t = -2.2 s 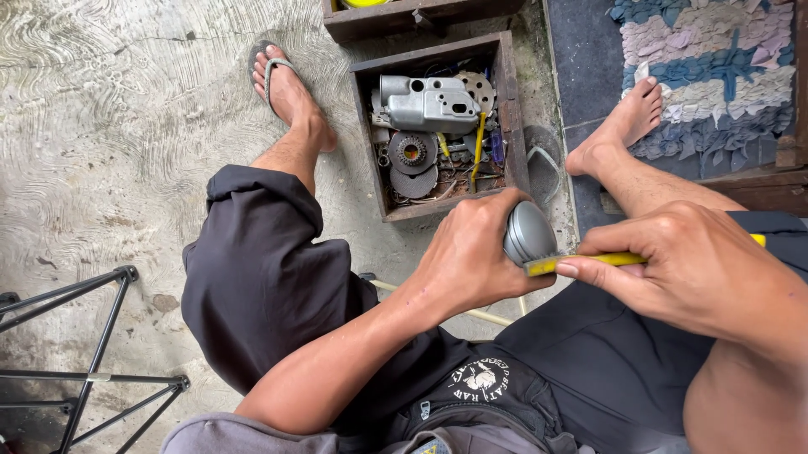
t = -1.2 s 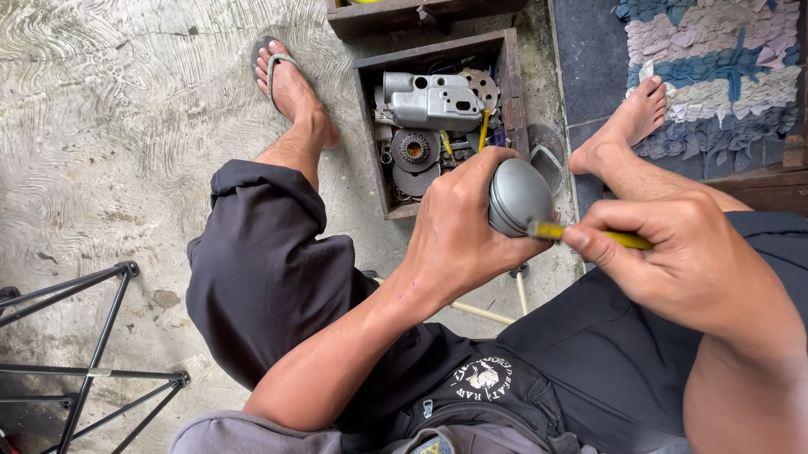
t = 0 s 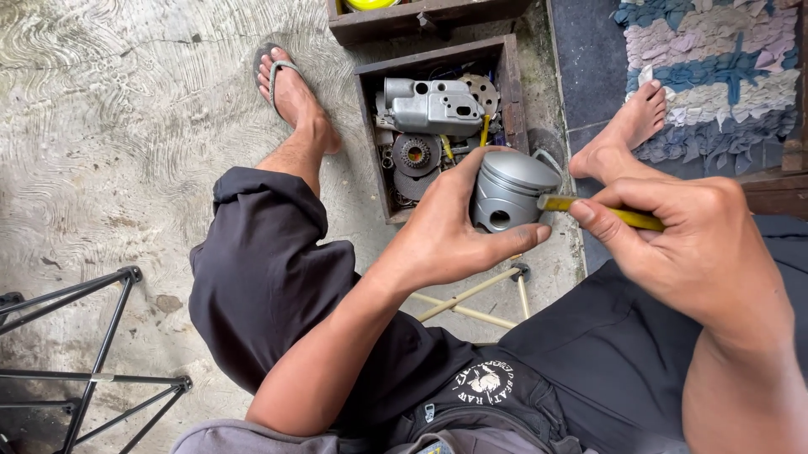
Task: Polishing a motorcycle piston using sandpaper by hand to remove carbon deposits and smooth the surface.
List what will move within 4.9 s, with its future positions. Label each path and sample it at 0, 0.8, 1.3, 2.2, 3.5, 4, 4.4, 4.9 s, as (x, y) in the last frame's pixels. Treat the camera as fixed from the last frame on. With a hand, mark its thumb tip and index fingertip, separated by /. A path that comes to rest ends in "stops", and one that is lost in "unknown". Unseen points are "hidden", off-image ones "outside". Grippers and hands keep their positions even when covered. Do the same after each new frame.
yellow toothbrush: (638, 219) (645, 215) (626, 224) (612, 228) (600, 228) (626, 210) (596, 240) (627, 218)
left hand: (536, 238)/(520, 168) (506, 202)/(504, 154) (521, 217)/(508, 154) (526, 225)/(516, 168) (540, 238)/(499, 159) (536, 240)/(498, 154) stops
right hand: (589, 215)/(593, 202) (600, 198)/(604, 192) (577, 213)/(585, 205) (569, 212)/(577, 213) (557, 222)/(564, 220) (577, 206)/(582, 210) (549, 234)/(557, 239) (568, 211)/(586, 223)

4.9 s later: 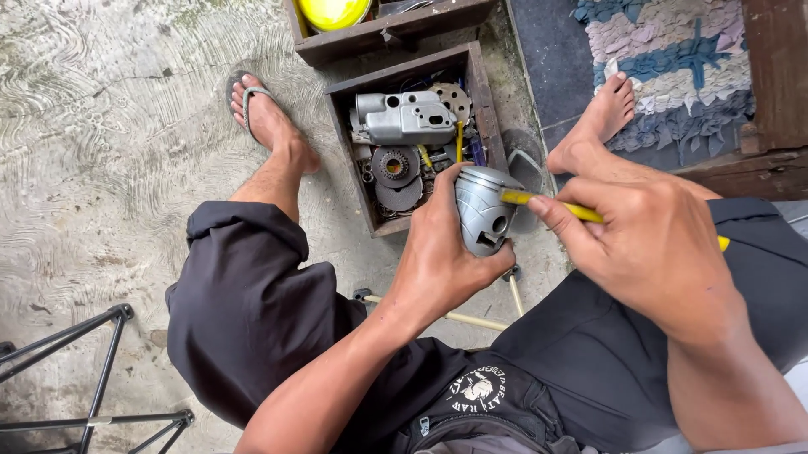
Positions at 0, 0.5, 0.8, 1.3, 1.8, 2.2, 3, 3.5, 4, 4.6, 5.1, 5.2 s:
silver metal piston: (486, 209) (483, 207) (485, 208) (486, 215) (485, 214) (484, 213) (486, 216) (489, 215) (494, 216) (471, 218) (538, 181) (566, 165)
yellow toothbrush: (592, 216) (544, 250) (544, 256) (572, 235) (588, 223) (550, 255) (574, 241) (601, 228) (613, 219) (584, 231) (668, 222) (688, 229)
left hand: (503, 248)/(467, 167) (507, 251)/(470, 166) (504, 255)/(469, 167) (503, 255)/(469, 165) (499, 253)/(461, 165) (499, 257)/(463, 165) (505, 256)/(467, 165) (511, 254)/(478, 169) (521, 263)/(498, 175) (483, 207)/(482, 167) (561, 167)/(557, 172) (598, 159)/(581, 169)
right hand: (535, 214)/(554, 223) (507, 241)/(521, 246) (510, 248)/(529, 252) (521, 234)/(537, 242) (530, 223)/(540, 225) (516, 246)/(537, 253) (527, 239)/(536, 241) (549, 230)/(549, 225) (559, 223)/(564, 227) (532, 239)/(540, 240) (596, 221)/(605, 214) (605, 229)/(621, 224)

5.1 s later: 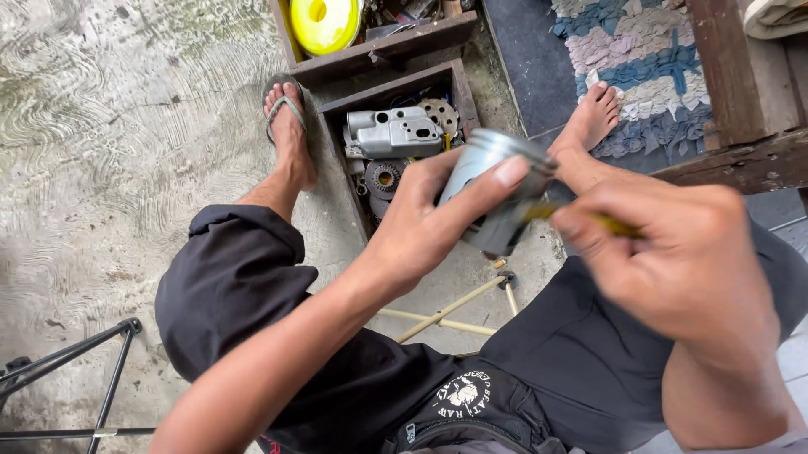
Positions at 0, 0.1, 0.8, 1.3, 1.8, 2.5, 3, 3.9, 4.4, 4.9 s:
silver metal piston: (496, 192) (519, 176) (490, 215) (483, 213) (496, 222) (453, 179) (471, 187) (473, 201) (478, 210) (478, 208)
yellow toothbrush: (624, 227) (642, 233) (616, 247) (566, 276) (578, 296) (554, 235) (575, 228) (579, 248) (570, 272) (573, 274)
left hand: (510, 178)/(519, 182) (540, 170)/(540, 179) (520, 212)/(523, 174) (522, 210)/(517, 182) (538, 214)/(537, 192) (453, 137)/(476, 135) (467, 139)/(500, 148) (465, 151)/(509, 148) (471, 161)/(520, 160) (471, 158)/(523, 154)
right hand: (556, 228)/(565, 221) (566, 236)/(581, 230) (558, 257)/(579, 257) (526, 284)/(545, 285) (538, 303)/(559, 305) (508, 239)/(508, 230) (524, 233)/(540, 236) (526, 257)/(544, 260) (530, 281)/(541, 281) (531, 283)/(549, 283)

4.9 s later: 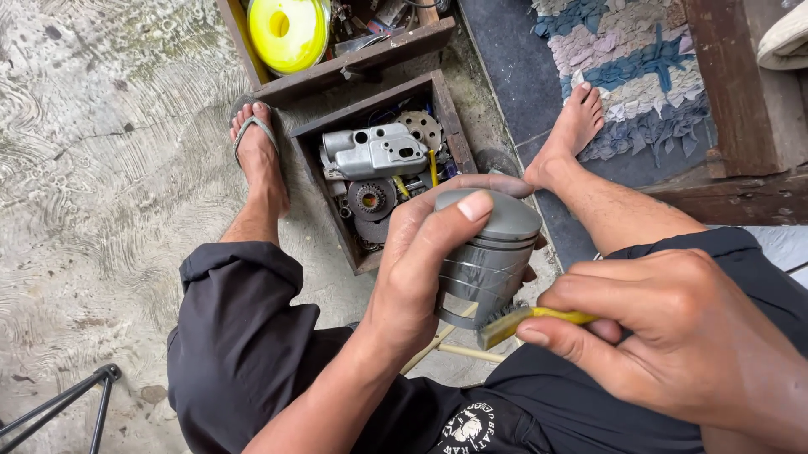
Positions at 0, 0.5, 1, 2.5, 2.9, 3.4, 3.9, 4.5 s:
yellow toothbrush: (588, 317) (596, 303) (614, 291) (586, 325) (616, 294) (614, 291) (594, 311) (615, 299)
right hand: (544, 328)/(563, 327) (547, 318)/(570, 320) (554, 321)/(576, 322) (545, 336)/(565, 333) (552, 319)/(573, 321) (547, 312)/(569, 317) (544, 324)/(566, 330) (560, 312)/(576, 314)

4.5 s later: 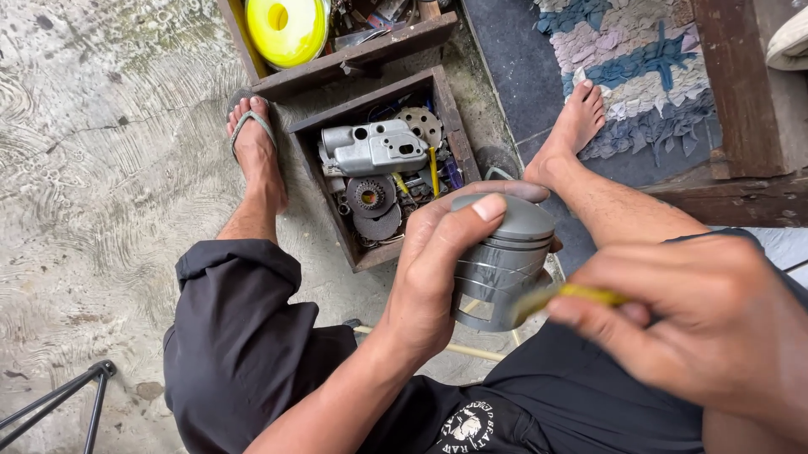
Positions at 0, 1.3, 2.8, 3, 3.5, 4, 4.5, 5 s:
yellow toothbrush: (617, 298) (586, 312) (579, 330) (592, 310) (615, 296) (599, 304) (580, 327) (581, 325)
right hand: (561, 310)/(578, 313) (539, 332)/(564, 337) (538, 338)/(558, 337) (542, 329)/(559, 332) (545, 320)/(564, 322) (547, 315)/(565, 322) (537, 337)/(560, 338) (539, 332)/(562, 332)

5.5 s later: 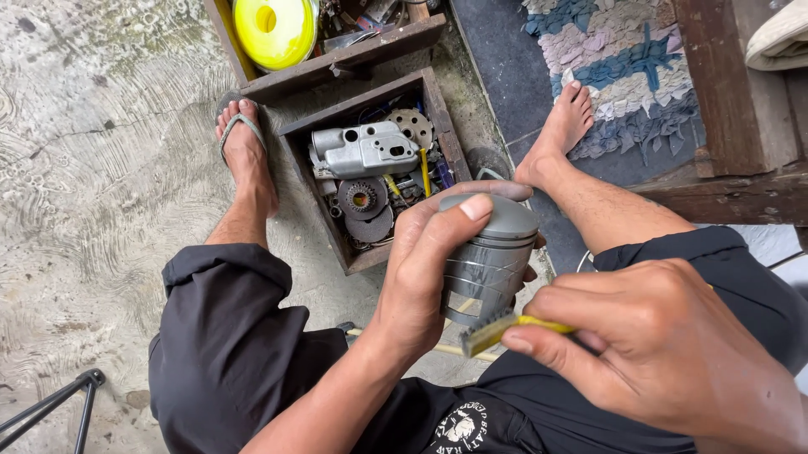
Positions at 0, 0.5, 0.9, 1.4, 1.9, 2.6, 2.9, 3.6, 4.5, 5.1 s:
silver metal piston: (486, 259) (488, 259) (498, 260) (498, 255) (497, 250) (504, 245) (498, 247) (498, 244) stops
yellow toothbrush: (568, 329) (585, 312) (621, 281) (619, 280) (617, 277) (604, 293) (631, 272) (597, 290) (605, 289) (593, 299)
left hand: (476, 209)/(528, 195) (479, 212)/(530, 197) (487, 210)/(535, 196) (502, 217)/(529, 196) (508, 215)/(525, 192) (507, 218)/(517, 181) (523, 228)/(520, 194) (493, 207)/(517, 182) (493, 208)/(516, 181) (521, 220)/(529, 206)
right hand: (531, 332)/(554, 333) (543, 323)/(558, 327) (561, 294)/(574, 302) (564, 290)/(582, 300) (565, 285)/(582, 294) (561, 294)/(568, 297) (573, 279)/(585, 290) (557, 291)/(566, 296) (553, 292)/(577, 306) (552, 302)/(555, 302)

